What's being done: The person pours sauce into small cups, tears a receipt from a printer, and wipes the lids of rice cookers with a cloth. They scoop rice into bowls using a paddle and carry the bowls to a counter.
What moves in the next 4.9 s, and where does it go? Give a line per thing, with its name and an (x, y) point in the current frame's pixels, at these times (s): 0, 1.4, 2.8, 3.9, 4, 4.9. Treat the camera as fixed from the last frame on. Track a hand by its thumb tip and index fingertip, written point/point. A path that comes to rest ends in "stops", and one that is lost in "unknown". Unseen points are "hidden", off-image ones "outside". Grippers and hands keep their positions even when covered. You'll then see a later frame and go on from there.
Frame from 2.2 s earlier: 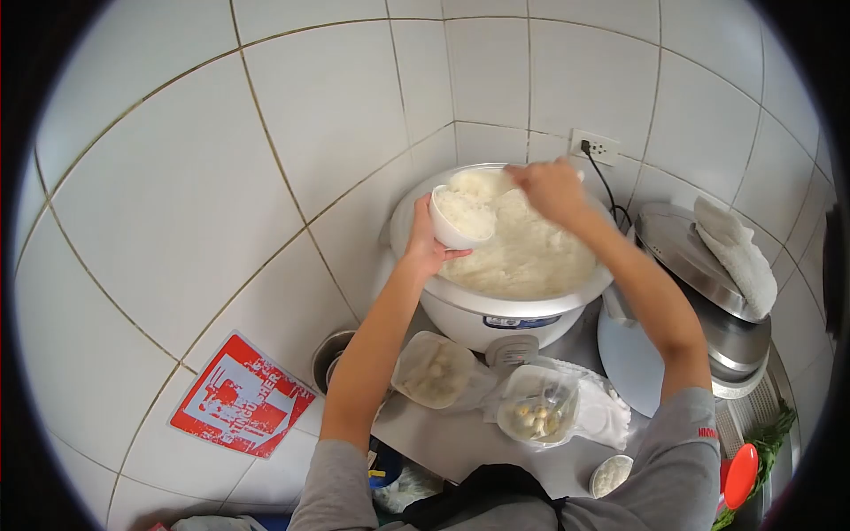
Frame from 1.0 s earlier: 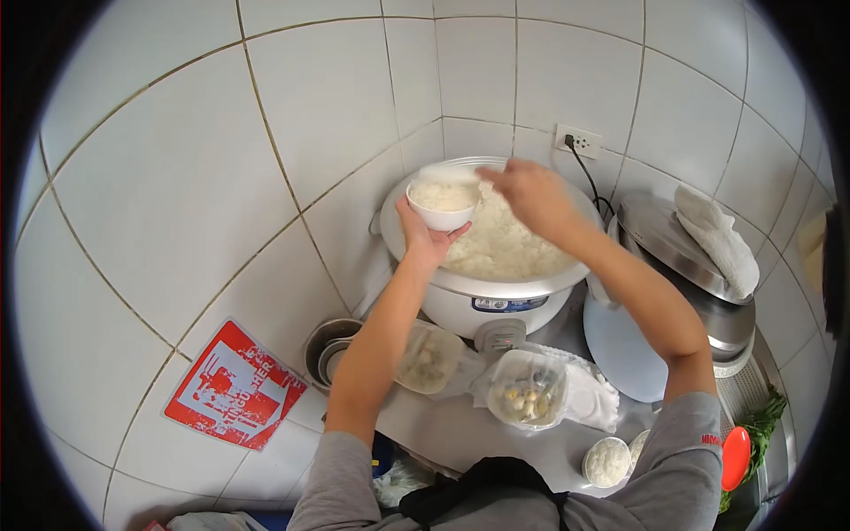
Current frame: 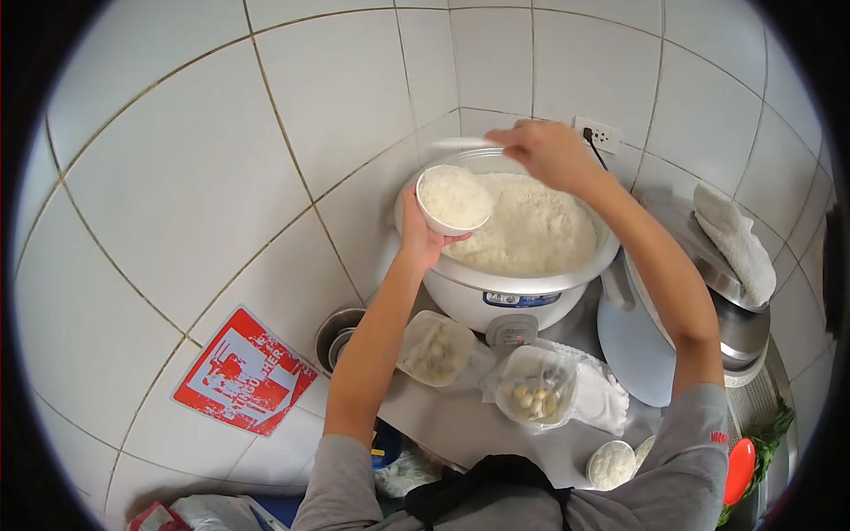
white bowl of rice: (454, 200) (453, 184) (456, 184) (500, 244) (499, 331) (537, 491)
white rice paddle: (467, 142) (510, 147) (505, 177) (675, 226) (712, 394) (629, 336)
left hand: (413, 184)/(450, 181) (416, 183)/(446, 169) (420, 187)/(433, 173) (466, 234)/(506, 228) (471, 313)/(507, 306) (518, 482)/(537, 471)
right hand: (516, 155)/(494, 143) (536, 186)/(535, 179) (518, 221)/(514, 215) (687, 289)/(688, 266) (686, 432)/(696, 416) (648, 396)/(649, 370)

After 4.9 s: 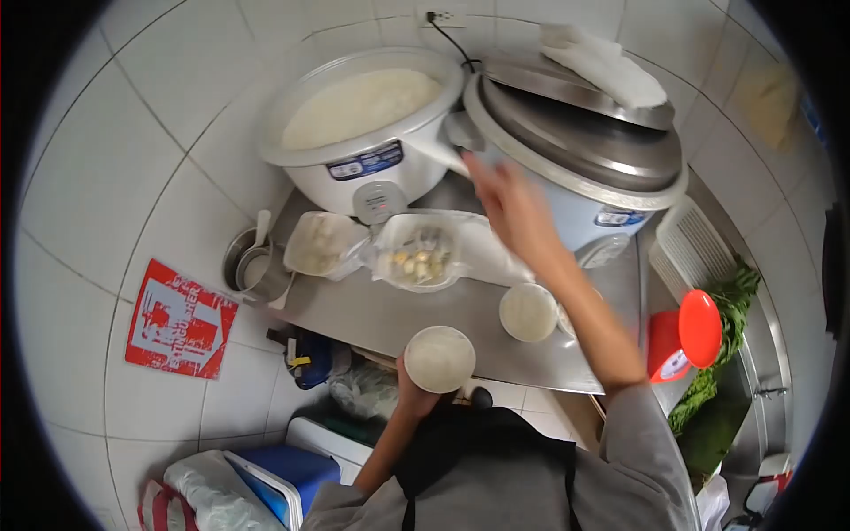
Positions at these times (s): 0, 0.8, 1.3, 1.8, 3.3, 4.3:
white bowl of rice: (440, 358) (478, 304) (517, 377) (673, 530) hidden hidden
white bowl of rice: (529, 312) (533, 312) (573, 396) outside hidden hidden
left hand: (412, 350)/(435, 337) (450, 275)/(482, 283) (528, 322)/(552, 340) (692, 500)/(685, 516) unknown
right hand: (495, 215)/(482, 184) (503, 346)/(558, 333) (539, 410)/(595, 400) outside unknown

